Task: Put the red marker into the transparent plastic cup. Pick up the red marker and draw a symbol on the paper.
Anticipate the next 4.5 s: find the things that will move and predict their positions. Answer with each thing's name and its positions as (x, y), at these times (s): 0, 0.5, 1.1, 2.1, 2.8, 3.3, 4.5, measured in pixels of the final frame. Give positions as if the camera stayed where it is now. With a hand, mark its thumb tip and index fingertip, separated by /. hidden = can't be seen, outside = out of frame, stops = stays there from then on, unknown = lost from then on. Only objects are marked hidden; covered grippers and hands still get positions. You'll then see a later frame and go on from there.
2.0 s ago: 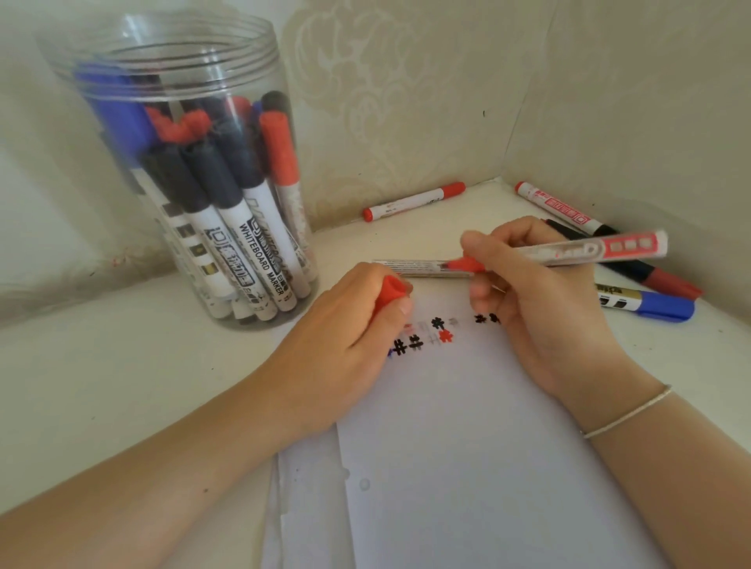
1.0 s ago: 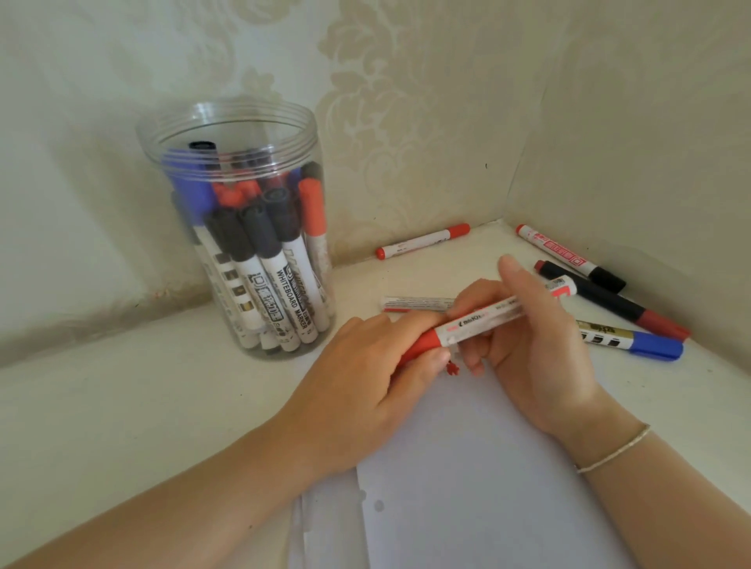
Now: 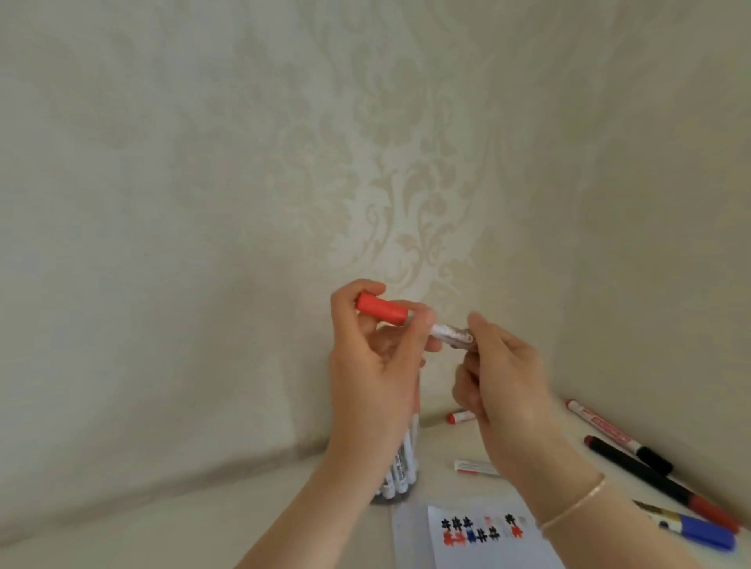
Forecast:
red whiteboard marker: (427, 326) (370, 322) (375, 328) (367, 322) (375, 380) hidden hidden
red whiteboard marker: (481, 468) (510, 471) (437, 359) (431, 347) (431, 371) (432, 352) (554, 404)
transparent plastic cup of markers: (397, 452) (397, 452) (397, 452) (375, 420) (374, 431) (379, 426) (377, 409)
red marker cap: (381, 309) (362, 282) (381, 288) (369, 273) (378, 359) hidden hidden
red marker cap: hidden (551, 475) (443, 406) hidden hidden hidden (498, 426)
left hand: (436, 308)/(395, 286) (380, 285)/(368, 259) (389, 286)/(387, 291) (376, 272)/(378, 267) (396, 371)/(382, 362) (389, 371)/(380, 373) (528, 432)/(519, 458)
right hand: (472, 313)/(465, 349) (468, 456)/(460, 438) (430, 325)/(426, 324) (410, 355)/(402, 364) (402, 376)/(394, 376) (409, 356)/(399, 361) (494, 406)/(515, 419)

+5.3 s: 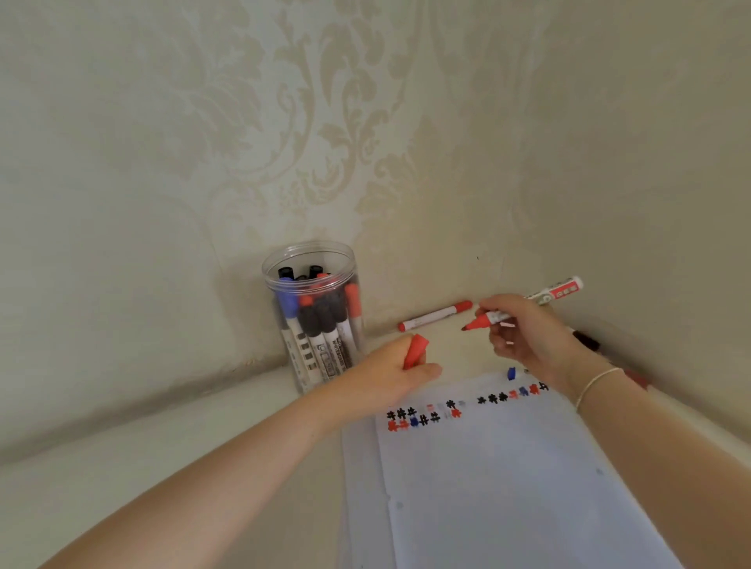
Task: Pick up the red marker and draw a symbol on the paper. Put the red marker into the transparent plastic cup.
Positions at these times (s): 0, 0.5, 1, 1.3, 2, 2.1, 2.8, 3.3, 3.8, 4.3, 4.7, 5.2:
red whiteboard marker: (524, 304) (526, 363) (519, 364) (520, 365) (520, 364) (518, 365) (515, 366) (471, 362) (473, 353) (338, 197) (292, 207) (318, 238)
red marker cap: (415, 351) (424, 374) (429, 377) (429, 377) (429, 377) (430, 377) (428, 379) (416, 376) (418, 368) (274, 199) (266, 169) (321, 200)
slim red marker cap: (462, 306) (462, 306) (462, 306) (462, 306) (462, 306) (462, 306) (462, 306) (462, 306) (462, 306) (461, 313) (461, 319) (460, 326)
left hand: (441, 367)/(417, 370) (462, 424)/(440, 384) (474, 443)/(447, 376) (473, 444)/(448, 376) (474, 443)/(449, 377) (473, 444)/(451, 378) (442, 384)/(450, 384) (443, 369)/(455, 378) (455, 345)/(444, 380) (314, 156)/(286, 168) (288, 159)/(278, 151) (332, 201)/(329, 211)
right hand: (475, 306)/(482, 315) (487, 369)/(494, 381) (477, 376)/(488, 387) (481, 378)/(494, 389) (484, 377)/(499, 388) (484, 378)/(500, 389) (486, 345)/(484, 362) (467, 347)/(456, 363) (478, 323)/(488, 337) (359, 170)/(375, 185) (379, 235)/(383, 244) (396, 324)/(390, 322)

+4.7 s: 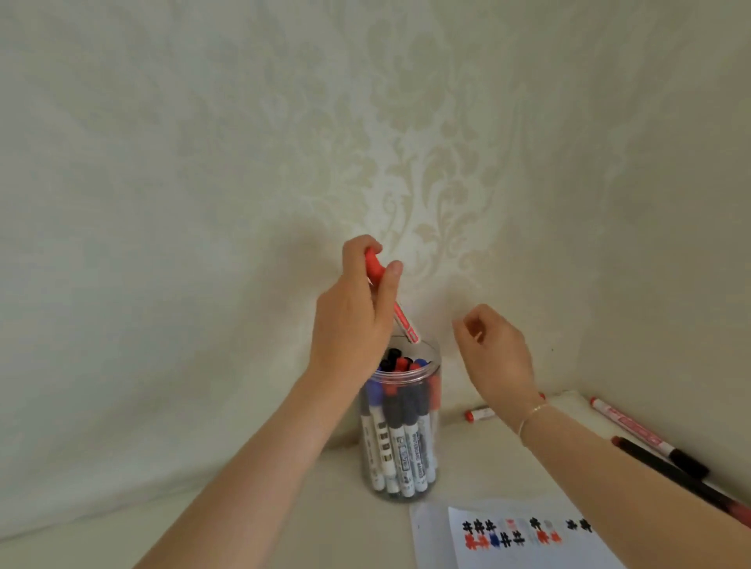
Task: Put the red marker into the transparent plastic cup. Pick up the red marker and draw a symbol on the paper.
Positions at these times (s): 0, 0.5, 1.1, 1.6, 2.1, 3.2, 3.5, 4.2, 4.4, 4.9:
red whiteboard marker: (393, 303) (408, 328) (374, 306) (381, 364) (380, 385) (386, 365) (397, 346) (412, 355) (422, 358) (405, 356)
slim white marker with red ends: (487, 412) (503, 424) (424, 326) (435, 364) (448, 410) (438, 399) (411, 364) (427, 366) (435, 368) (445, 397)
transparent plastic cup of markers: (399, 422) (399, 422) (393, 418) (383, 440) (373, 454) (362, 445) (363, 442) (371, 441) (369, 438) (359, 438)
red marker cap: (374, 267) (414, 293) (362, 260) (359, 320) (359, 336) (380, 322) (394, 302) (410, 320) (432, 334) (410, 343)
slim red marker cap: (534, 414) (533, 420) hidden hidden (471, 446) (467, 431) hidden hidden hidden (463, 424)
left hand: (396, 261)/(385, 252) (425, 295)/(420, 303) (372, 250)/(366, 256) (377, 303)/(377, 306) (383, 326)/(379, 324) (420, 349)/(390, 294) (378, 408)/(391, 342) (414, 404)/(392, 312) (401, 390)/(390, 322) (384, 384)/(375, 333)
right hand: (458, 323)/(462, 333) (465, 412)/(456, 407) (417, 340)/(416, 351) (392, 366)/(379, 369) (388, 377)/(364, 386) (380, 397)/(365, 382) (388, 386)/(388, 388) (404, 396)/(389, 393) (407, 392)/(397, 393) (376, 394)/(374, 383)

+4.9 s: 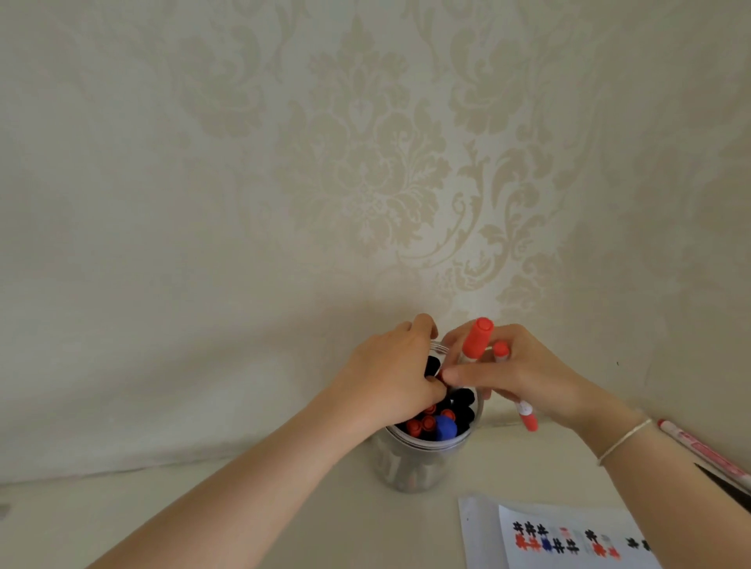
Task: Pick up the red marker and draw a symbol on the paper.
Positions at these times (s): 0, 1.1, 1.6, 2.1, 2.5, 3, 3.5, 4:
red whiteboard marker: (472, 350) (457, 366) hidden hidden hidden hidden hidden hidden
slim white marker with red ends: (516, 389) (521, 390) (553, 393) (548, 424) (594, 429) (597, 483) (538, 499) (528, 503)
transparent plastic cup of markers: (422, 422) (422, 419) (437, 418) (452, 424) (453, 425) (465, 431) (457, 430) (447, 426)
red marker cap: (478, 338) (457, 365) hidden hidden hidden hidden hidden hidden
slim red marker cap: (529, 420) (545, 428) (594, 422) (563, 450) (584, 469) (612, 535) (567, 559) (564, 558)
left hand: (445, 376)/(438, 328) (430, 349)/(437, 329) (439, 358)/(457, 332) (480, 330)/(491, 331) (496, 380)/(491, 324) (493, 367)/(469, 369) (468, 381)/(468, 383) (488, 404)/(466, 386)
right hand: (442, 383)/(440, 373) (448, 351)/(430, 330) (468, 388)/(455, 389) (479, 350)/(483, 367) (580, 379)/(555, 369) (549, 424)/(520, 408) (480, 451)/(463, 401) (470, 465)/(453, 412)

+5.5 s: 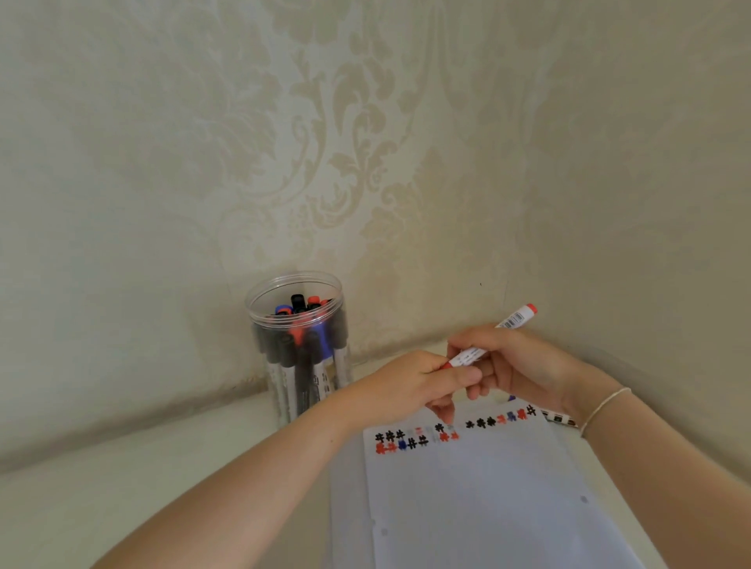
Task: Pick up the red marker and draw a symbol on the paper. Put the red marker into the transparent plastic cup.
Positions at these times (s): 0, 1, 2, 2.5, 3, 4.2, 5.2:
slim white marker with red ends: (483, 345) (517, 382) (517, 385) (507, 387) (520, 395) (444, 417) (288, 252)
slim red marker cap: (447, 367) (433, 408) (439, 410) (435, 410) (433, 406) hidden (259, 196)
left hand: (477, 368)/(472, 398) (465, 458)/(454, 414) (476, 459)/(457, 412) (454, 426)/(447, 423) (449, 410)/(450, 400) (420, 382)/(418, 428) (269, 193)/(267, 184)
right hand: (448, 344)/(452, 369) (476, 398)/(486, 411) (474, 402)/(483, 412) (473, 407)/(483, 415) (484, 368)/(487, 387) (455, 373)/(493, 415) (340, 269)/(312, 271)

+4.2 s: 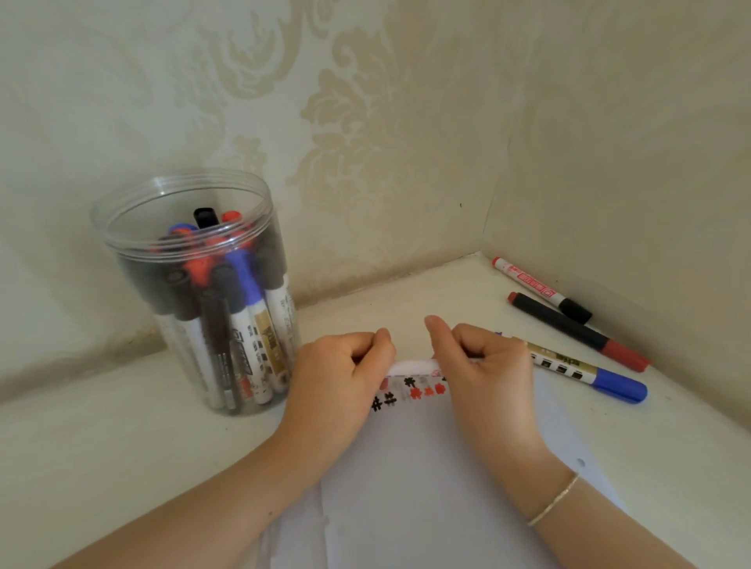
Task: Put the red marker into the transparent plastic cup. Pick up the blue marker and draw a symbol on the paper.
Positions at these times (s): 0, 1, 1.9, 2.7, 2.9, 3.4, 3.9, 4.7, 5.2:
slim white marker with red ends: (414, 367) (163, 123) (193, 171) (234, 254) (239, 294) (246, 346) (254, 331) stops
blue-capped marker with gold label: (569, 367) (569, 367) (569, 367) (569, 367) (569, 367) hidden hidden (584, 254) (518, 250)
transparent plastic cup of markers: (215, 299) (215, 299) (193, 311) (196, 315) (204, 300) stops
slim red marker cap: hidden outside (185, 49) (213, 155) (220, 209) (230, 296) (244, 296) stops
left hand: (388, 328)/(385, 390) outside (207, 64)/(210, 47) (228, 166)/(246, 162) (228, 207)/(261, 186) (221, 274)/(236, 277) (495, 245)/(529, 247) (527, 302)/(519, 328) (465, 295)/(463, 330)
right hand: (433, 316)/(482, 369) (264, 161)/(215, 162) (259, 203)/(239, 215) (248, 215)/(245, 253) (245, 222)/(227, 228) (236, 243)/(211, 184) (480, 295)/(465, 251) (513, 229)/(530, 228) (405, 265)/(440, 277)

